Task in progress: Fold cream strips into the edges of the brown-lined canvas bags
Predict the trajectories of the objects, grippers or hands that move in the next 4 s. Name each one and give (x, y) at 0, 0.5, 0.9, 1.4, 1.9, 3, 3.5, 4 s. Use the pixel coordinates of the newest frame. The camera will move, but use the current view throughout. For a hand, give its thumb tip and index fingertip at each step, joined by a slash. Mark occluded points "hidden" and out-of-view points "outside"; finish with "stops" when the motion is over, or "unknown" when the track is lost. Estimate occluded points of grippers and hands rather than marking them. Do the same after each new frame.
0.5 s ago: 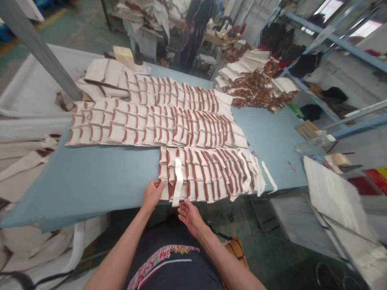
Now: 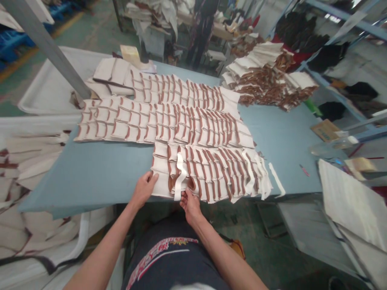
brown-lined canvas bag: (161, 170) (143, 186) (111, 212) (112, 263) outside outside outside outside
right hand: (184, 188)/(182, 190) (176, 201)/(177, 203) (131, 223)/(131, 210) (127, 278)/(135, 260) outside/(130, 280) (99, 289)/(118, 281) outside outside

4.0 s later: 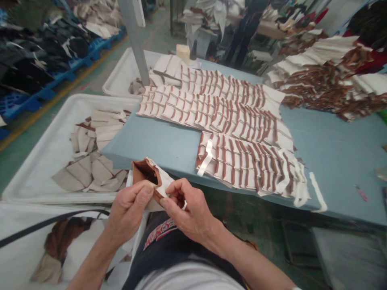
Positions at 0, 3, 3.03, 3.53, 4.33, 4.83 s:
brown-lined canvas bag: (154, 187) (183, 187) (183, 187) (197, 193) (209, 188) (220, 184)
right hand: (160, 201)/(168, 197) (205, 153)/(208, 150) (205, 153)/(208, 150) (212, 152)/(211, 148) (212, 141)/(215, 138) (213, 171)/(210, 164)

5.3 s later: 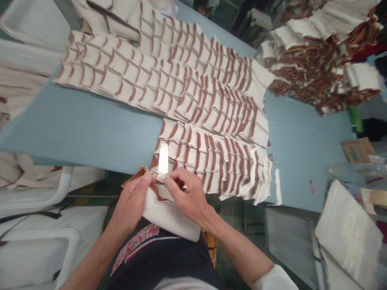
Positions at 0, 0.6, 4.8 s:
cream strip: (163, 164) (161, 172) hidden
left hand: (158, 176)/(158, 190) (165, 190)/(158, 192) unknown
right hand: (166, 177)/(163, 184) (161, 184)/(162, 190) (164, 72)/(169, 84)

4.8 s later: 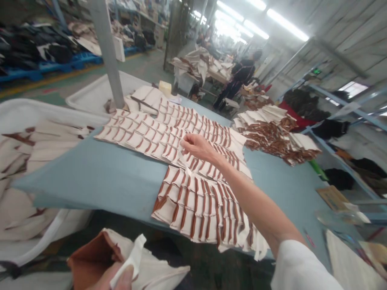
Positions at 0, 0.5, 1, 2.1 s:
brown-lined canvas bag: hidden hidden (87, 279) outside
cream strip: hidden hidden (87, 262) (110, 246)
cream strip: (183, 160) (147, 163) (133, 182) (133, 182)
right hand: (182, 143)/(184, 149) (128, 180)/(131, 172) (124, 203)/(124, 190) (110, 258)/(95, 255)

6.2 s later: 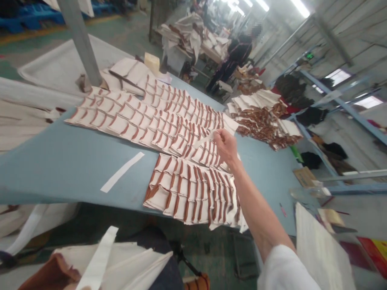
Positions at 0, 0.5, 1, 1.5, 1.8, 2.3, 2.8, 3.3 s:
brown-lined canvas bag: hidden hidden (130, 286) outside outside outside outside outside
cream strip: hidden hidden (130, 265) outside outside (117, 285) (110, 289) outside
cream strip: (206, 139) (191, 181) (190, 190) stops
right hand: (216, 133)/(213, 138) (194, 198)/(196, 195) (202, 214)/(202, 205) outside outside (126, 285)/outside outside (109, 288)/outside

